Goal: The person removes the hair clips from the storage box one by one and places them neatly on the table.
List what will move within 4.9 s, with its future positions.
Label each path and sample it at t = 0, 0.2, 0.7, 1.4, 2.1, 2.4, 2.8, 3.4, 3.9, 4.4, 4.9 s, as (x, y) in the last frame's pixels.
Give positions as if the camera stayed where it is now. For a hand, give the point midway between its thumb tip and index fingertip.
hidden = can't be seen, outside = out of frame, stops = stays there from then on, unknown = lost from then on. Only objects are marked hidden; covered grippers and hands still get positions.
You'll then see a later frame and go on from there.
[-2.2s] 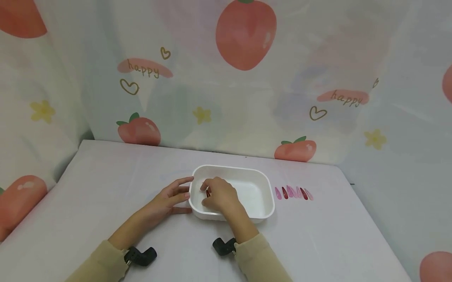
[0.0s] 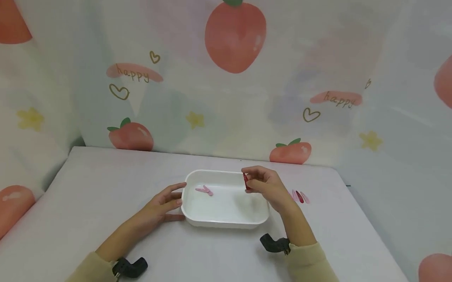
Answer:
dark red hair clip: (246, 180) (254, 177) (277, 172) (301, 175) (309, 184) (309, 190) (307, 194) stops
right hand: (252, 177) (261, 172) (284, 167) (309, 169) (317, 178) (316, 183) (315, 188) (317, 191) (287, 168) (242, 176) (218, 168)

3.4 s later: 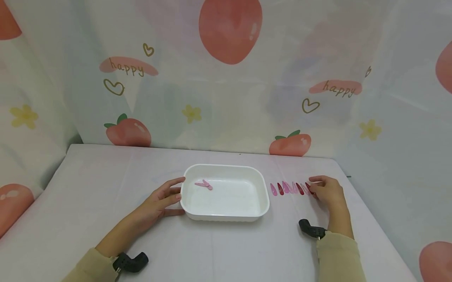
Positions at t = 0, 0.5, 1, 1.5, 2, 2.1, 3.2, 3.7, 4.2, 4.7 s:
pink hair clip: (200, 184) (200, 184) (200, 184) (200, 184) (200, 184) (200, 184) hidden (202, 191) (202, 185) (216, 174)
right hand: (317, 183) (286, 161) (240, 170) (216, 162) (209, 175) (208, 177) (208, 195) (210, 193) (209, 184) (221, 169)

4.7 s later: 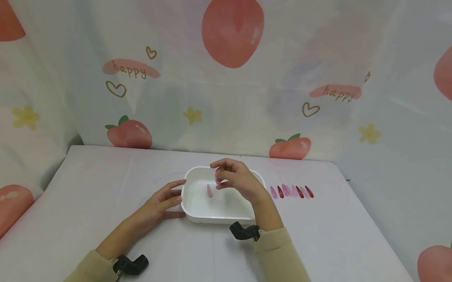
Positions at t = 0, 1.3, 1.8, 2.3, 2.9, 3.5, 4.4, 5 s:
pink hair clip: (217, 176) (272, 182) (286, 179) (297, 179) (308, 184) (315, 189) (314, 192) hidden
right hand: (222, 171) (276, 174) (291, 171) (303, 172) (315, 174) (322, 180) (322, 186) (314, 176)

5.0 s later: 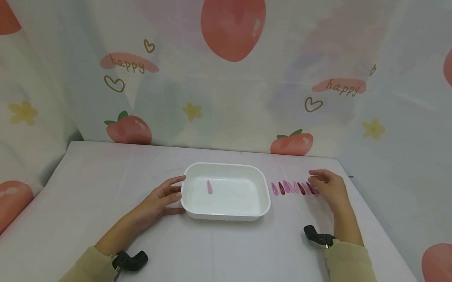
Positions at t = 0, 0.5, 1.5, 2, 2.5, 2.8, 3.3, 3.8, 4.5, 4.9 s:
pink hair clip: (210, 187) (210, 187) (210, 187) (210, 187) (210, 187) (211, 188) (213, 187) (209, 183) (208, 177) (210, 178)
right hand: (316, 173) (283, 161) (231, 160) (215, 175) (215, 186) (215, 190) (219, 189) (217, 183) (214, 173) (217, 171)

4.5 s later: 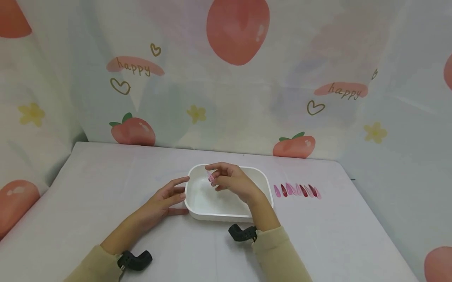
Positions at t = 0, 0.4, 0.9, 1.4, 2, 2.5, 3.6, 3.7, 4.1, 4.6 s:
pink hair clip: (212, 178) (214, 179) (214, 175) (220, 171) (242, 167) (280, 173) (325, 185) (325, 186) (323, 189) hidden
right hand: (217, 175) (220, 172) (221, 171) (226, 167) (249, 162) (285, 166) (330, 177) (330, 179) (329, 184) unknown

